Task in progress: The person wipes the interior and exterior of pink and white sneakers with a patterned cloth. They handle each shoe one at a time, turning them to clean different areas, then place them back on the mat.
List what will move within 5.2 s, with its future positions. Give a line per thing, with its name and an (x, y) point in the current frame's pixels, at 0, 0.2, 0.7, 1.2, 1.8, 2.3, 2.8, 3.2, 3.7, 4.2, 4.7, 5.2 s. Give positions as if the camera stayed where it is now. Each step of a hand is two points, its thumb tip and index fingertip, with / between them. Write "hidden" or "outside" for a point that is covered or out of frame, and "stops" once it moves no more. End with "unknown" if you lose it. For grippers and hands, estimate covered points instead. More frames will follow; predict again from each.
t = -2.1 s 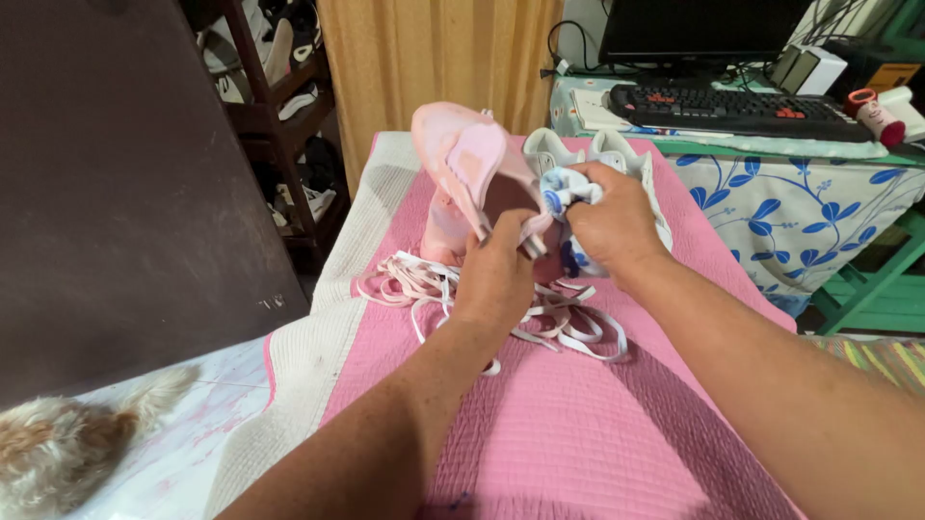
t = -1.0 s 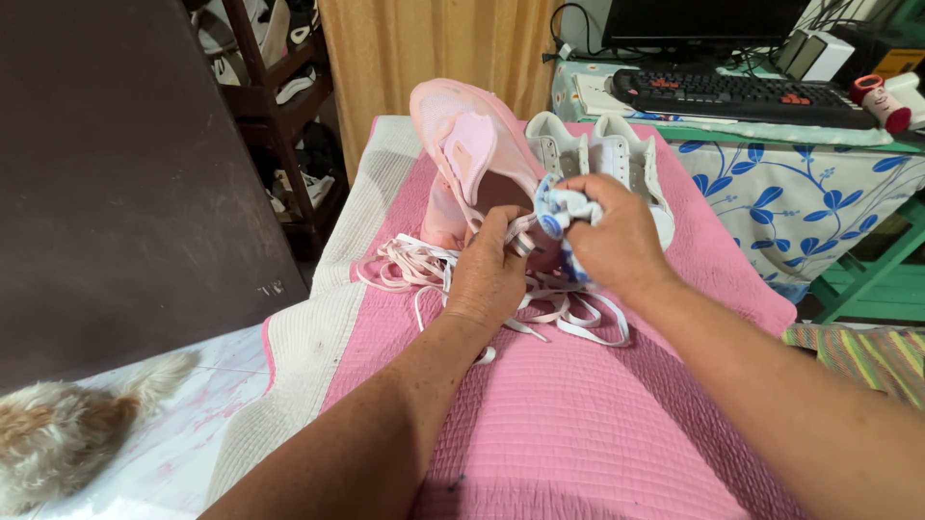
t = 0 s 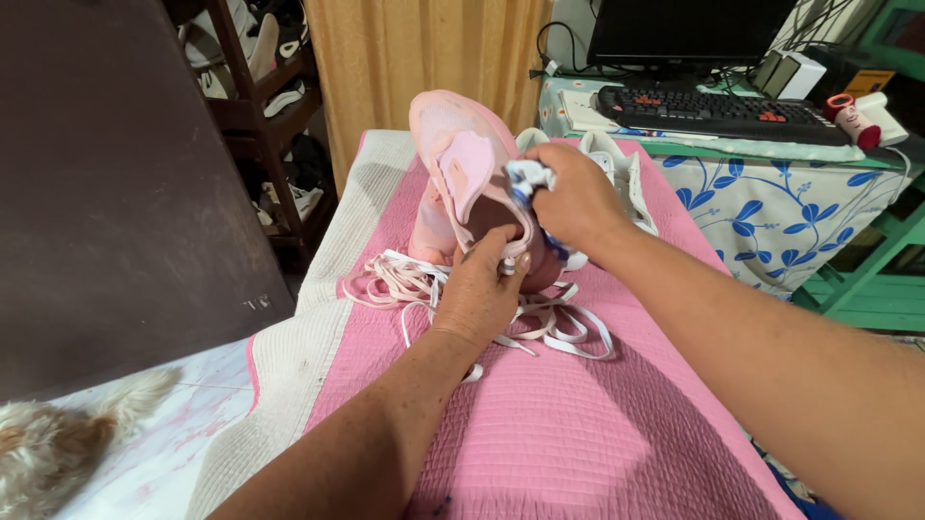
pink sneaker: (474, 176) (480, 171) (487, 173) (504, 184) (509, 162) (501, 176) (499, 191) (486, 179) (453, 224) (458, 238) (469, 236) (479, 233)
white cloth with blue pattern: (529, 182) (535, 186) (553, 208) (560, 219) (559, 229) (557, 238) (585, 177) (567, 197) (518, 206) (520, 205) (547, 173) (601, 181)
left hand: (526, 258)/(517, 229) (526, 263)/(521, 233) (519, 264)/(528, 237) (513, 248)/(529, 230) (537, 159)/(536, 166) (512, 148)/(511, 149) (518, 165)/(524, 166) (482, 132)/(503, 122) (501, 209)/(521, 214) (514, 234)/(535, 245) (517, 247)/(536, 256) (515, 246)/(538, 257)
right hand: (538, 193)/(523, 167) (541, 193)/(530, 163) (553, 214)/(553, 172) (536, 204)/(545, 185) (527, 221)/(538, 194) (528, 227)/(531, 213) (578, 171)/(575, 146) (560, 212)/(549, 179) (551, 231)/(514, 199) (539, 219)/(516, 193) (554, 190)/(535, 166) (609, 191)/(607, 160)

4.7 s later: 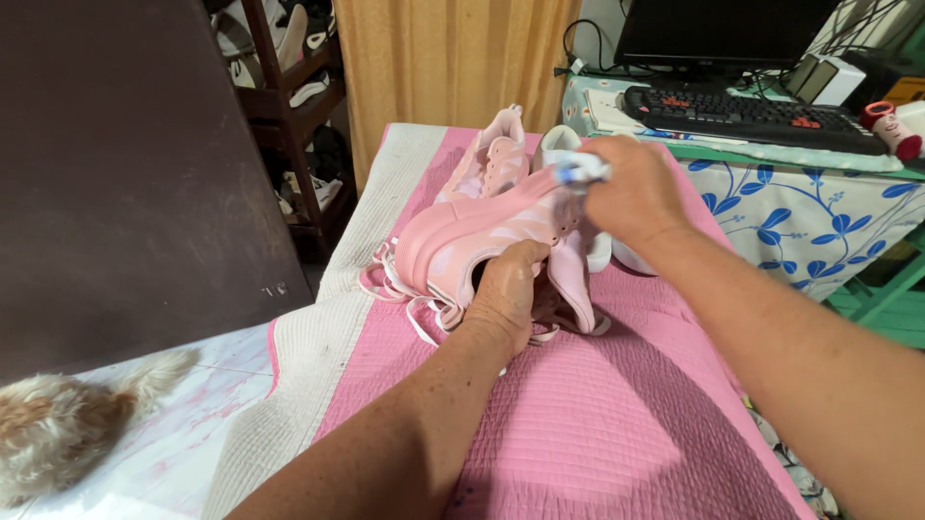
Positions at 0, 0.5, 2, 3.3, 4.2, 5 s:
pink sneaker: (496, 231) (506, 228) (492, 234) (489, 214) (533, 188) (531, 210)
white cloth with blue pattern: (578, 170) (632, 181) (567, 176) (595, 186) (609, 135) (581, 150)
left hand: (543, 244)/(562, 254) (542, 243)/(564, 255) (540, 246)/(552, 255) (528, 211)/(546, 207) (501, 119)/(586, 130) (488, 146)/(533, 142)
right hand: (585, 188)/(567, 162) (640, 192)/(639, 160) (584, 187)/(562, 160) (607, 198)/(593, 165) (577, 151)/(604, 119) (583, 167)/(576, 138)

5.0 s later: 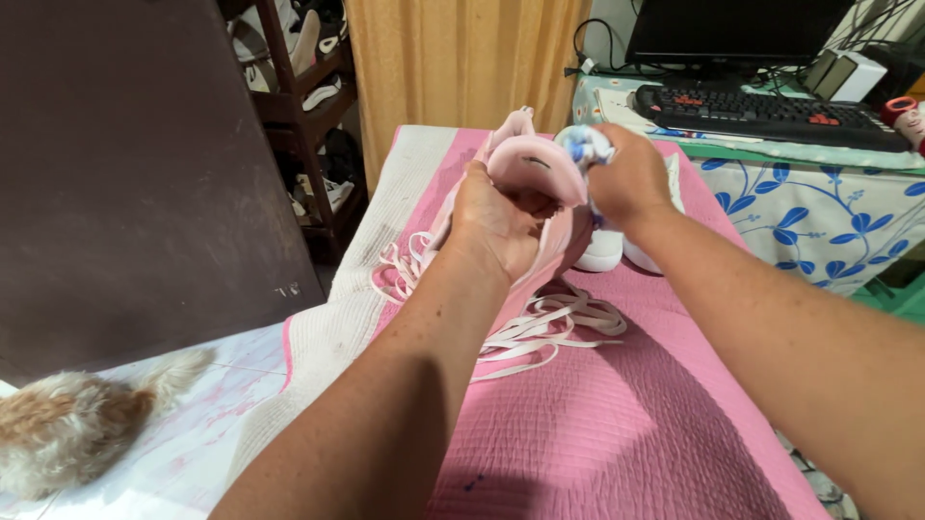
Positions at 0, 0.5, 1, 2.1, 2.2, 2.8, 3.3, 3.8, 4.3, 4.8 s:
pink sneaker: (535, 209) (528, 238) (521, 247) (521, 246) (524, 247) (519, 244) (529, 240) (525, 240) (538, 222) (526, 235)
white cloth with blue pattern: (585, 149) (554, 178) (526, 190) (544, 215) (547, 210) (539, 218) (570, 229) (567, 198) (592, 146) (550, 173)
left hand: (493, 146)/(537, 142) (474, 135)/(529, 131) (460, 145)/(523, 138) (455, 150)/(520, 136) (459, 153)/(525, 147) (456, 152)/(512, 138) (466, 152)/(526, 145) (460, 155)/(526, 153) (438, 146)/(509, 115) (479, 106)/(531, 125)
right hand: (588, 166)/(580, 137) (536, 192)/(538, 180) (520, 207)/(508, 179) (557, 235)/(529, 202) (568, 233)/(538, 198) (548, 236)/(526, 202) (570, 255)/(563, 221) (571, 220)/(562, 189) (573, 168)/(575, 134) (565, 182)/(545, 156)

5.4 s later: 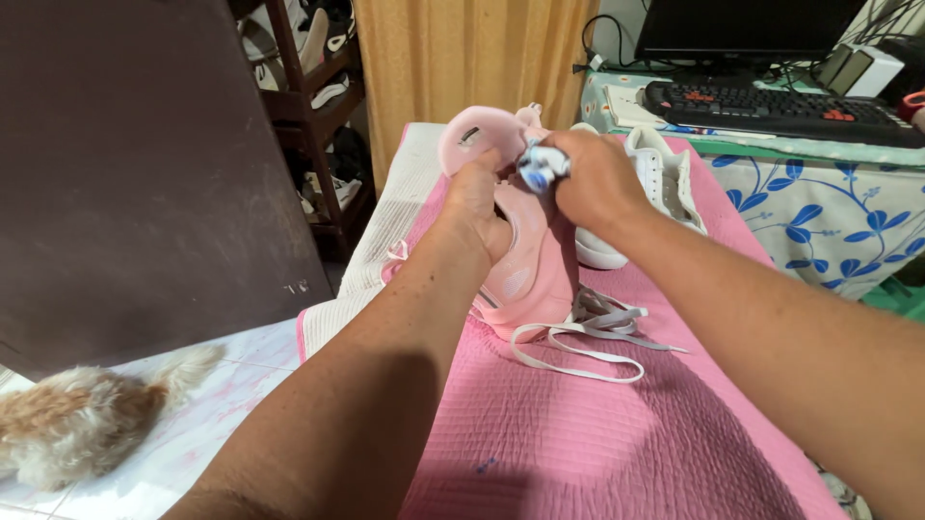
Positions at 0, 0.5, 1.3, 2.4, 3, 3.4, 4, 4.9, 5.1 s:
pink sneaker: (523, 231) (520, 226) (517, 233) (520, 220) (508, 228) (500, 240) (497, 241) (544, 222) (534, 209)
white cloth with blue pattern: (542, 168) (541, 216) (544, 189) (575, 239) (566, 190) (526, 233) (514, 224) (596, 207) (578, 223)
left hand: (498, 148)/(523, 148) (486, 155)/(517, 152) (529, 150)/(551, 160) (490, 209)/(491, 241) (415, 197)/(455, 190) (407, 217)/(447, 223) (407, 216)/(449, 225) (542, 198)/(529, 222) (545, 214)/(486, 179)
right hand: (560, 177)/(534, 150) (551, 235)/(525, 214) (554, 210)/(538, 181) (560, 255)/(552, 220) (561, 202)/(554, 178) (538, 249)/(520, 231) (541, 244)/(517, 216) (575, 223)/(576, 189) (555, 234)/(559, 204)

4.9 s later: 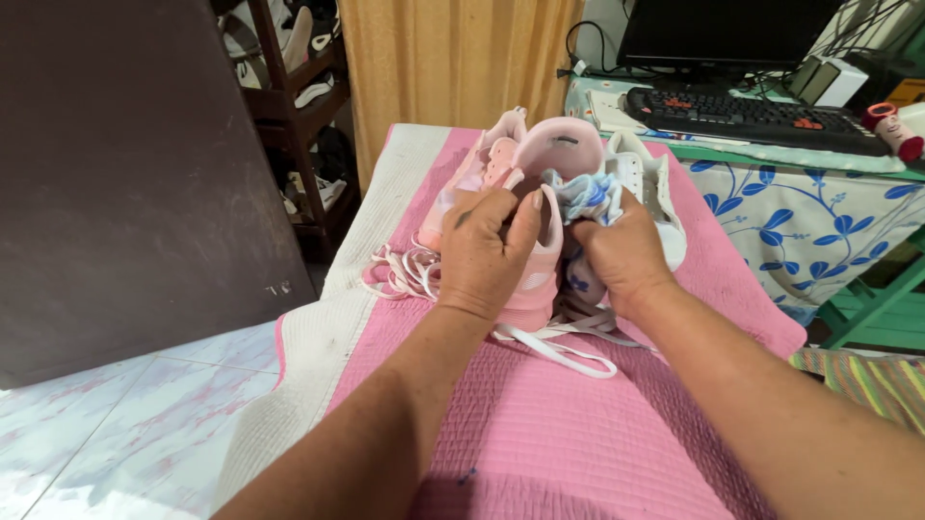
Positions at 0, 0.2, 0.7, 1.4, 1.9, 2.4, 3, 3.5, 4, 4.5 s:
pink sneaker: (538, 224) (527, 211) (535, 213) (530, 226) (543, 205) (532, 216) (532, 227) (544, 235) (548, 241) (522, 203)
white cloth with blue pattern: (588, 209) (571, 225) (555, 239) (594, 208) (630, 186) (627, 201) (543, 199) (513, 174) (518, 197) (511, 217)
left hand: (536, 200)/(522, 224) (538, 216)/(480, 181) (555, 278)/(487, 208) (443, 207)/(494, 202) (483, 191)/(539, 195) (506, 223)/(501, 205) (512, 230)/(510, 210) (523, 235)/(524, 214) (531, 244)/(533, 225) (482, 209)/(491, 192)
right hand: (568, 225)/(569, 191) (548, 236)/(552, 206) (547, 256)/(540, 230) (580, 224)/(581, 193) (585, 210)/(602, 163) (603, 224)/(597, 186) (568, 210)/(540, 193) (533, 180)/(499, 163) (542, 207)/(517, 199) (538, 216)/(514, 205)

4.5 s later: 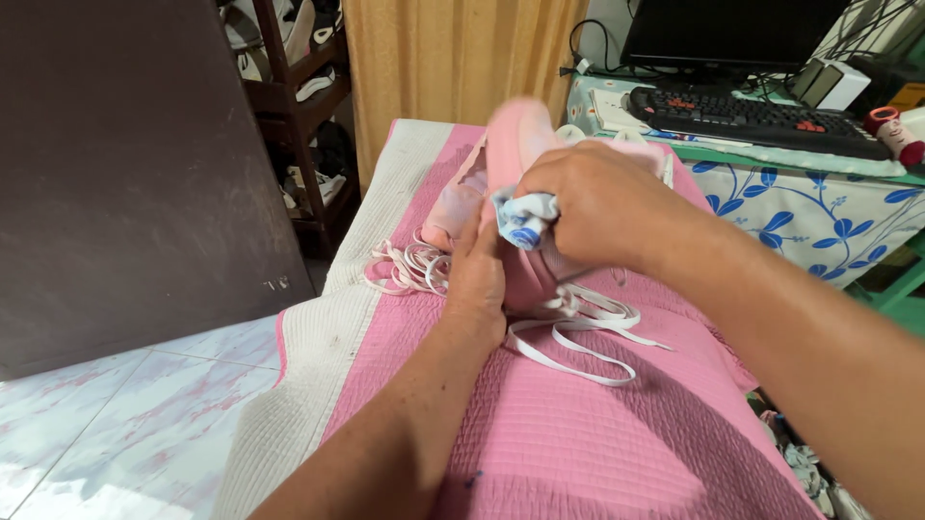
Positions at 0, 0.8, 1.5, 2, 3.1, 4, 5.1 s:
pink sneaker: (532, 202) (521, 191) (527, 227) (537, 230) (529, 230) (553, 222) (542, 220)
white cloth with blue pattern: (523, 217) (596, 218) (650, 165) (622, 134) (536, 160) (579, 107) (585, 205)
left hand: (492, 209)/(500, 191) (460, 215)/(495, 198) (518, 213)/(493, 175) (527, 203)/(522, 114) (520, 223)/(539, 205) (535, 229)/(562, 212) (523, 232)/(547, 211)
right hand: (551, 216)/(526, 205) (577, 228)/(580, 194) (650, 169)/(637, 140) (610, 139)/(601, 126) (541, 171)/(527, 155) (594, 112)/(585, 87) (579, 220)/(574, 191)

